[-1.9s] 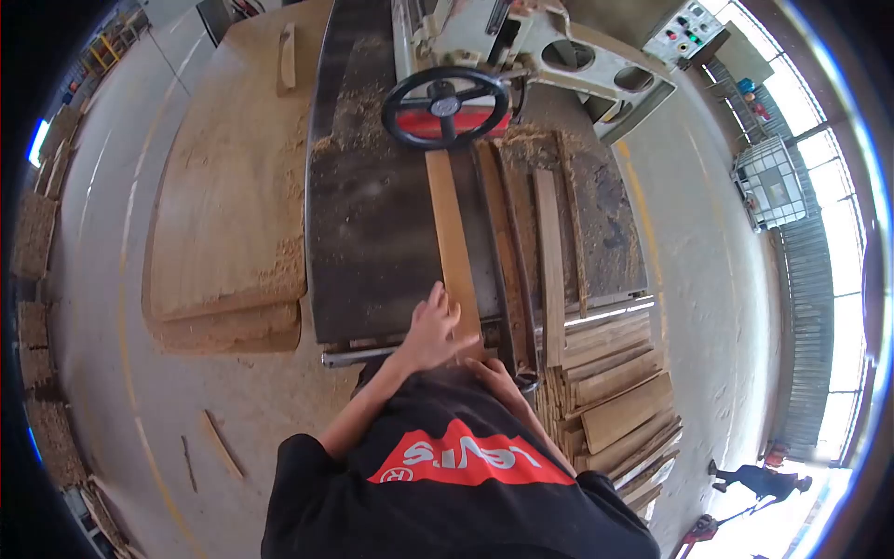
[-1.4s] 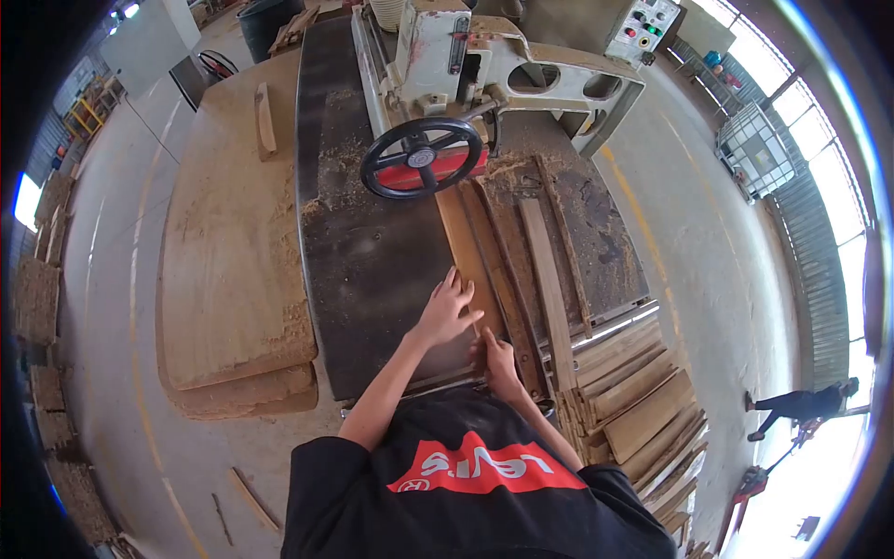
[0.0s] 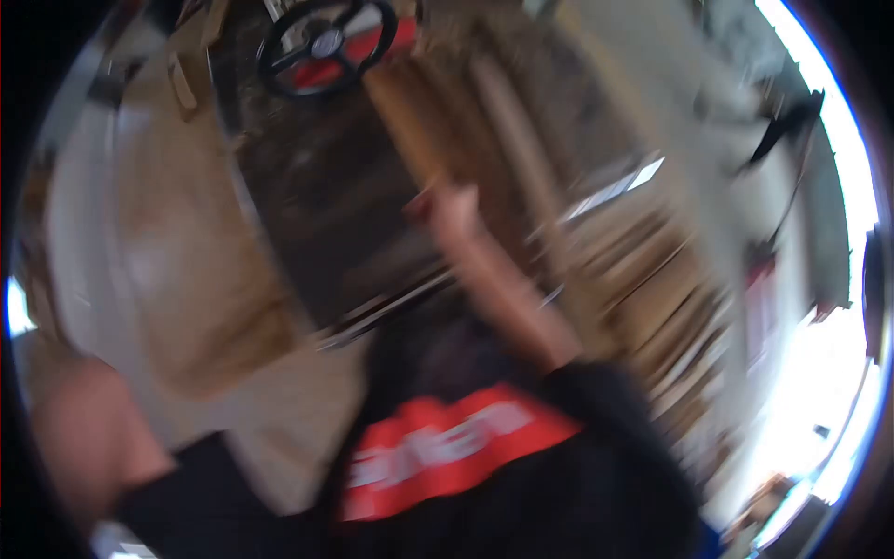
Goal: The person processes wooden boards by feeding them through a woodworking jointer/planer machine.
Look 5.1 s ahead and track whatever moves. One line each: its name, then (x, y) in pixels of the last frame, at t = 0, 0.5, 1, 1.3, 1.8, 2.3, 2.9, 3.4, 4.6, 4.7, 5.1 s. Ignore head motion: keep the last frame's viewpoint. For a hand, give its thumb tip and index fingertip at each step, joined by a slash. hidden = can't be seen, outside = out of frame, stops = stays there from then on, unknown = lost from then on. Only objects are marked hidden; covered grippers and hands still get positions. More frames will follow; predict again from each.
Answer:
long tan wooden board: (407, 126) (384, 97) (368, 77) hidden hidden hidden hidden hidden hidden hidden hidden
wide light wooden board: hidden (192, 102) (192, 102) (192, 102) (199, 97) (241, 217) (305, 227) (411, 157) (376, 92) (369, 88) (361, 75)
brown wooden board: hidden hidden hidden hidden (225, 113) (225, 113) (225, 113) (225, 113) (225, 113) (220, 110) (254, 135)
left hand: (431, 441)/(476, 410) (405, 443)/(447, 408) unknown
right hand: (434, 170)/(424, 196) (408, 147)/(404, 162) (366, 142)/(377, 153) (366, 142)/(377, 159) (369, 145)/(378, 158) (364, 145)/(374, 157) (441, 308)/(410, 279) (483, 270)/(469, 264) (392, 122)/(389, 147) (390, 126)/(386, 149) (383, 181)/(386, 167)

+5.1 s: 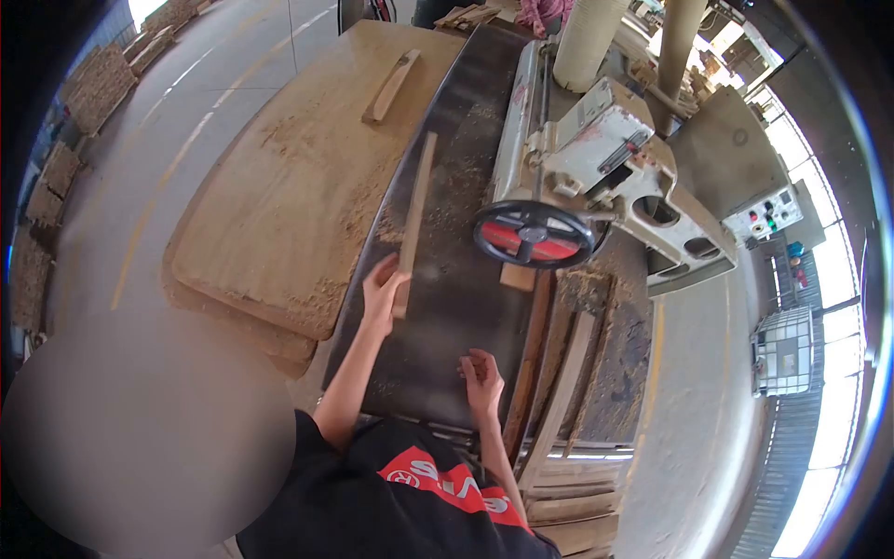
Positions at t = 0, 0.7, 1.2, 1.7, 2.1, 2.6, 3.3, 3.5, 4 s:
brown wooden board: (415, 224) (464, 343) (500, 357) (512, 328) (512, 320) (513, 314) (514, 284) hidden hidden
narrow board with a dark knot: (391, 87) (391, 87) (391, 87) (391, 87) (391, 87) (391, 87) (391, 87) (382, 90) (347, 177)
left hand: (406, 272)/(399, 255) (462, 399)/(471, 405) (491, 396)/(505, 413) (488, 331)/(509, 349) (466, 305)/(480, 316) (472, 297)/(473, 300) (380, 139)/(369, 120) (390, 132)/(375, 116) (351, 213)/(329, 199)
right hand: (464, 359)/(472, 350) (464, 440)/(453, 439) (473, 440)/(453, 446) (489, 388)/(473, 397) (493, 375)/(474, 385) (499, 359)/(479, 369) (466, 348)/(465, 356) stops

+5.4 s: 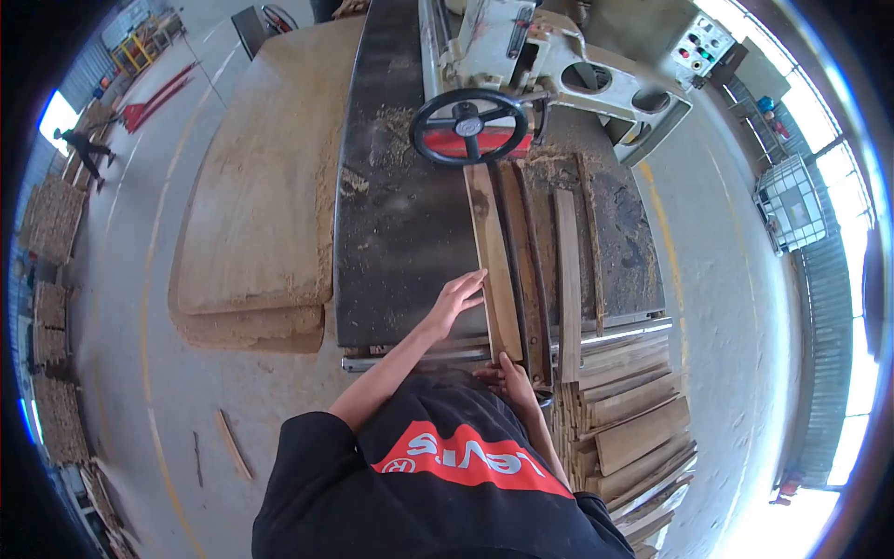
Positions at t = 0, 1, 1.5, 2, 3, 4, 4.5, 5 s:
narrow board with a dark knot: (492, 259) (485, 205) (468, 212) hidden hidden hidden hidden hidden
left hand: (475, 274)/(486, 271) (444, 294)/(446, 289) (370, 407)/(367, 400) unknown
right hand: (504, 350)/(485, 367) (496, 251)/(479, 267) (500, 211)/(486, 220) unknown

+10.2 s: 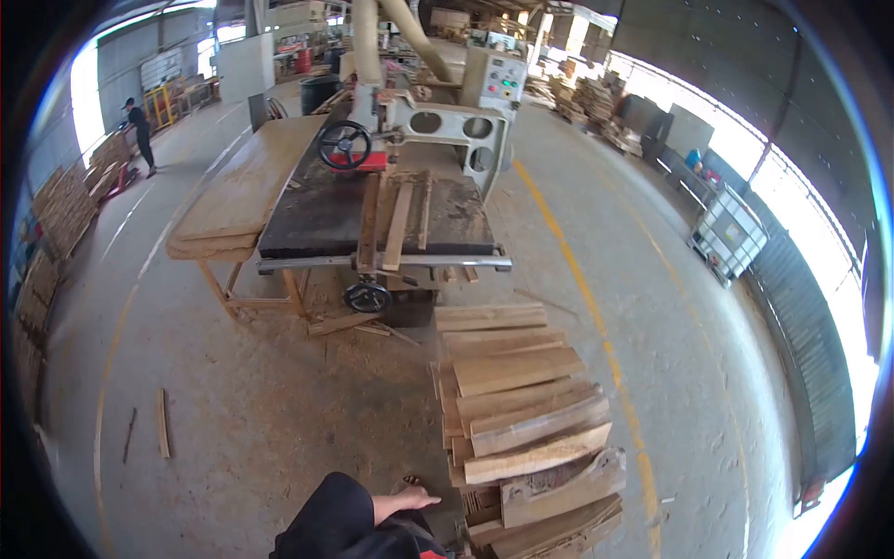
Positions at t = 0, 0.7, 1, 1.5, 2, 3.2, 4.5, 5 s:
pale rough-edged board: (539, 456) (539, 456) (539, 456) (533, 459) (530, 457) (510, 463) hidden hidden
left hand: (443, 501)/(419, 504) (484, 488)/(479, 488) (477, 488)/(468, 485) (477, 474)/(456, 461) (471, 477)/(455, 476) (447, 481)/(432, 466) unknown
right hand: (508, 549)/(510, 553) outside outside outside (483, 550)/(479, 551) outside unknown

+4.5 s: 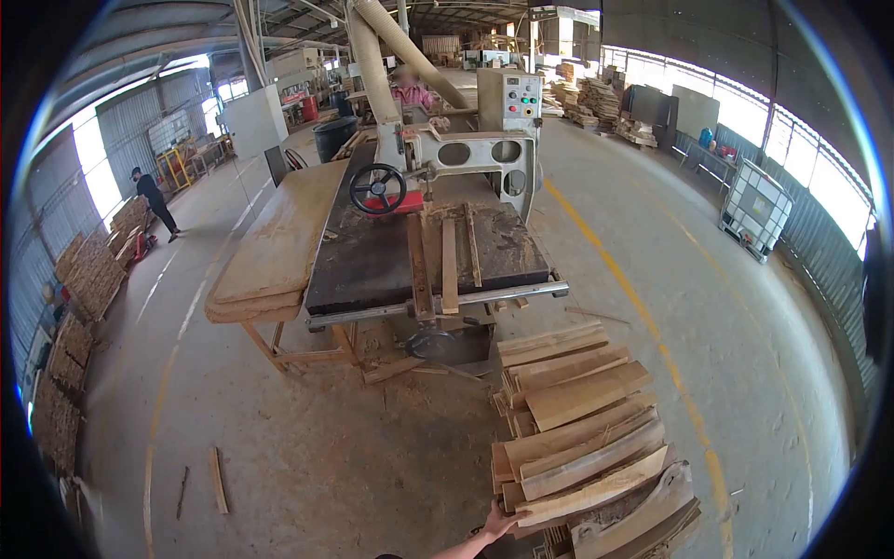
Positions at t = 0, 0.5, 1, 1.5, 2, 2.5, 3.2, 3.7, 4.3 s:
bundle of wooden boards: hidden hidden hidden (564, 526) (559, 535) (543, 547) outside outside (276, 395)
pale rough-edged board: hidden hidden hidden (588, 491) (580, 510) stops

